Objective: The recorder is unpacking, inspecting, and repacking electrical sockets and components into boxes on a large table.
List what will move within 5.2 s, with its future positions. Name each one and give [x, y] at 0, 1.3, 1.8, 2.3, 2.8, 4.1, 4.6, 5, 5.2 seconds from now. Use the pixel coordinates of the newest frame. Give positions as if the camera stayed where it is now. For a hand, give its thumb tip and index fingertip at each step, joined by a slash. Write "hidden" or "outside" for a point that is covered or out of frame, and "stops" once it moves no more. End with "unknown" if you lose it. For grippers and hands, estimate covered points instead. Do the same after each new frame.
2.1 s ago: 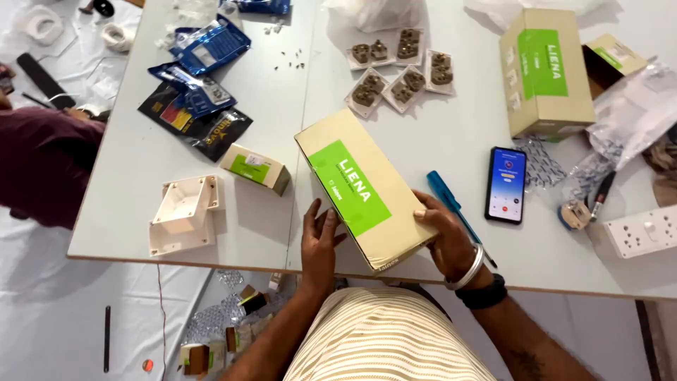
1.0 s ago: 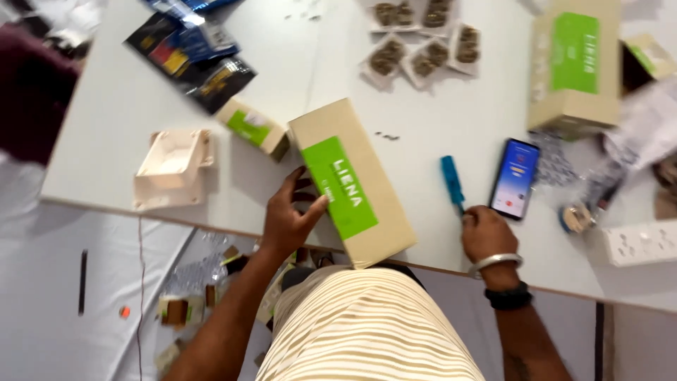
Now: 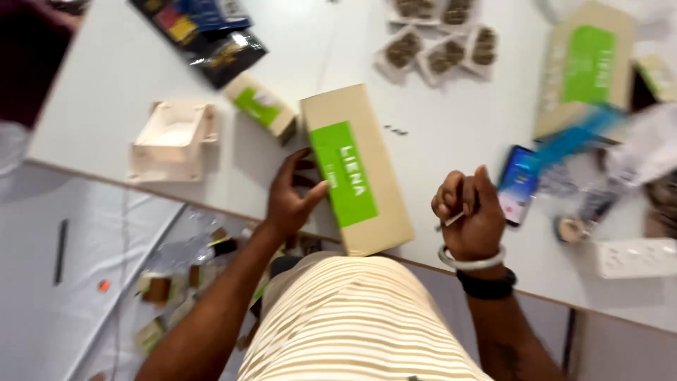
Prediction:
large LIENA cardboard carton: [357, 171] [346, 164] [345, 162] [345, 160] [342, 151] [346, 150] [345, 146] [345, 150] [348, 152]
blue-handled screwdriver: [534, 162] [411, 231] [406, 199] [402, 174] [391, 183] [380, 129] [354, 152] [416, 133] [495, 172]
left hand: [324, 186]/[306, 150] [322, 184]/[301, 147] [318, 182]/[302, 146] [319, 182]/[302, 146] [315, 176]/[302, 152] stops
right hand: [487, 168]/[475, 203] [339, 204]/[340, 207] [335, 188]/[333, 200] [331, 189]/[332, 205] [324, 185]/[329, 198] [314, 118]/[299, 109] [299, 129]/[287, 123] [344, 121]/[335, 123] [412, 156]/[402, 138]

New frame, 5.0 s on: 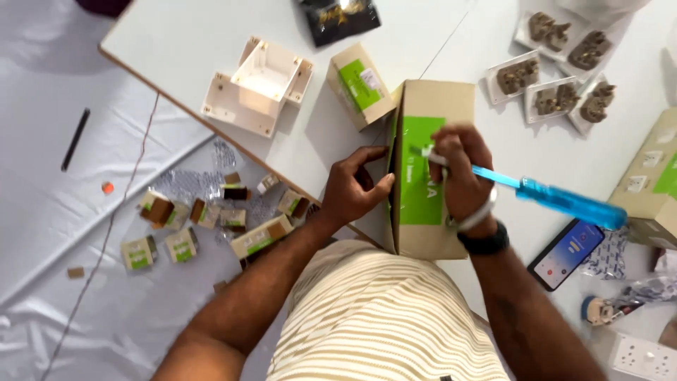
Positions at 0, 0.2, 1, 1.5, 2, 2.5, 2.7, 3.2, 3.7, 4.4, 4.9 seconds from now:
large LIENA cardboard carton: [432, 169] [433, 171] [423, 175] [418, 178] [445, 218] [445, 216] [438, 214] [436, 207] [445, 214] [469, 222] [457, 221]
blue-handled screwdriver: [527, 189] [602, 272] [587, 365] [630, 348] [626, 336] stops
left hand: [391, 180]/[387, 151] [392, 179]/[389, 151] [422, 141]/[415, 115] [440, 139]/[427, 107] [474, 167]/[437, 124] [429, 150]/[411, 132] [413, 163]/[398, 149] [403, 157]/[398, 136] [405, 159]/[403, 132] [406, 163]/[402, 135] [425, 165]/[421, 126]
right hand: [450, 141]/[439, 139] [512, 211]/[514, 191] [568, 371]/[572, 369] [598, 359]/[635, 360] [594, 342]/[627, 340] [433, 247]/[468, 197] [414, 244]/[464, 186] [408, 228]/[461, 174] [429, 232]/[467, 177] [560, 234]/[551, 184] [436, 280]/[482, 205]

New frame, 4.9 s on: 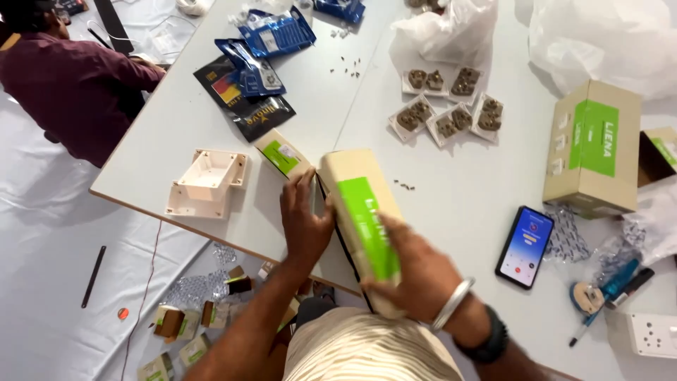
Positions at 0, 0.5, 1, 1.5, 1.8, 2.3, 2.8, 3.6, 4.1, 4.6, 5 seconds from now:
large LIENA cardboard carton: [365, 231] [393, 243] [397, 242] [384, 246] [382, 248] [380, 249] [379, 248] [379, 245] [380, 245] [378, 242] [370, 223]
left hand: [329, 196]/[310, 168] [365, 178]/[350, 160] [360, 183]/[345, 172] [357, 191]/[337, 179] [355, 190]/[337, 179] [352, 188]/[336, 179] [351, 188]/[335, 180] [345, 187]/[331, 179] [343, 186]/[331, 179] [341, 184]/[329, 176] [339, 182]/[328, 174]
right hand: [359, 285]/[384, 213] [451, 276]/[447, 221] [490, 256]/[455, 235] [428, 211]/[430, 203] [402, 194]/[402, 181] [405, 199]/[393, 194] [399, 198]/[399, 198] [405, 200]/[404, 199] [409, 199]/[407, 200] [409, 194]/[407, 195] [412, 193]/[409, 191]

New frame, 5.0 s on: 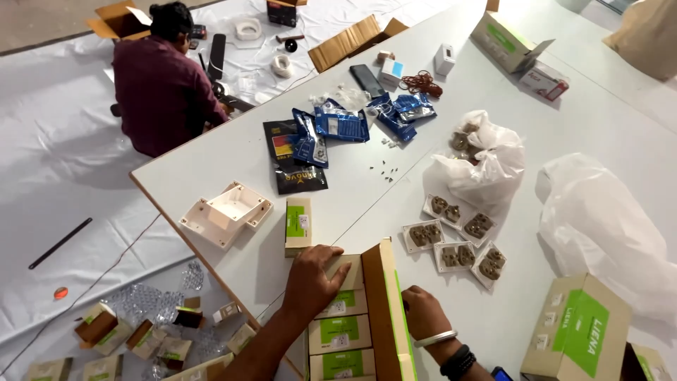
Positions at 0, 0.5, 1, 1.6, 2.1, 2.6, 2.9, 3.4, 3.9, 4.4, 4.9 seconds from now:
large LIENA cardboard carton: [358, 317] [358, 322] [361, 309] [360, 313] [359, 331] [358, 328] [360, 319] [361, 305] [360, 304] [353, 322] [350, 333]
bunch of small screws: [405, 300] [402, 278] [397, 186] [402, 191] stops
right hand: [403, 305]/[401, 302] [400, 280]/[402, 276] [396, 187]/[397, 185] [409, 227]/[409, 223] [395, 298]/[399, 295] [395, 298]/[393, 296] [410, 217]/[408, 214] [402, 187]/[404, 181] [410, 204]/[412, 198] [403, 367]/[402, 352] outside/[380, 360]

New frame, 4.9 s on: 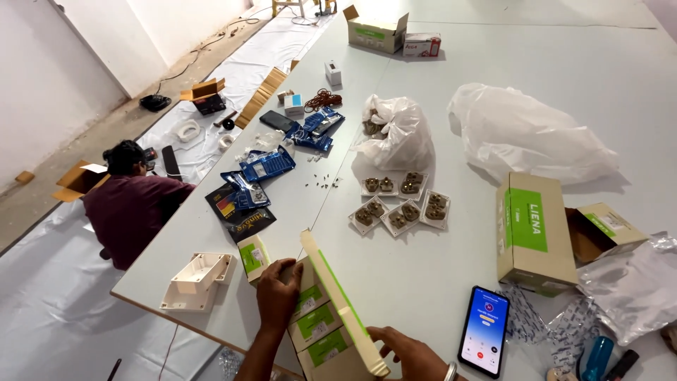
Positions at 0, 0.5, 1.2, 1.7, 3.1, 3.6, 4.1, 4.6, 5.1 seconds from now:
large LIENA cardboard carton: [330, 317] [351, 306] [350, 309] [352, 294] [358, 298] [358, 290] [351, 299] stops
small green-labelled product box: hidden hidden hidden hidden [431, 320] [431, 320] [431, 320] [415, 338] [409, 340]
left hand: [300, 264]/[294, 263] [299, 276]/[285, 268] [295, 283]/[288, 277] [265, 282]/[257, 272] [435, 366]/[444, 345] [404, 326]/[400, 289] [412, 324]/[400, 292] [413, 305]/[398, 302] [415, 305]/[395, 312]
right hand: [377, 379]/[370, 327] [402, 314]/[401, 307] [385, 321]/[416, 283] [428, 276]/[425, 275] [440, 319]/[442, 306] [434, 316]/[427, 322] [432, 321]/[453, 305] [409, 337]/[413, 311] [404, 343]/[413, 314]

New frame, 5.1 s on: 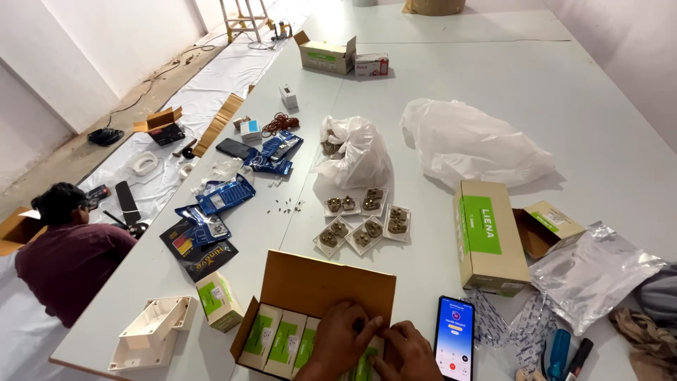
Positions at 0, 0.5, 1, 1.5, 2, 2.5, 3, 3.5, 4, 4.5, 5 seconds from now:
large LIENA cardboard carton: [319, 320] [322, 331] [324, 325] [325, 315] [321, 317] [317, 314] [318, 314] [315, 317] [305, 307] [321, 329] [322, 323]
small green-labelled product box: [368, 358] [358, 371] [353, 368] [355, 352] [341, 351] [325, 353] [339, 357] [344, 352] [298, 361] [167, 351] [174, 342]
left hand: [379, 320]/[360, 330] [350, 340]/[353, 330] [355, 349]/[357, 323] [379, 375]/[354, 318] [375, 360]/[370, 320] [365, 362]/[367, 318] [373, 372]/[379, 325] [369, 371]/[375, 326] [346, 363]/[352, 300] [193, 354]/[182, 300] [182, 340]/[171, 306]
right hand: [374, 360]/[381, 328] [377, 343]/[382, 340] [383, 326]/[383, 327] [382, 321]/[384, 324] [389, 320]/[386, 317] [383, 329]/[379, 318] [386, 334]/[383, 321] [382, 342]/[380, 328] [384, 350]/[381, 338] [387, 335]/[383, 321] [371, 339]/[381, 303]

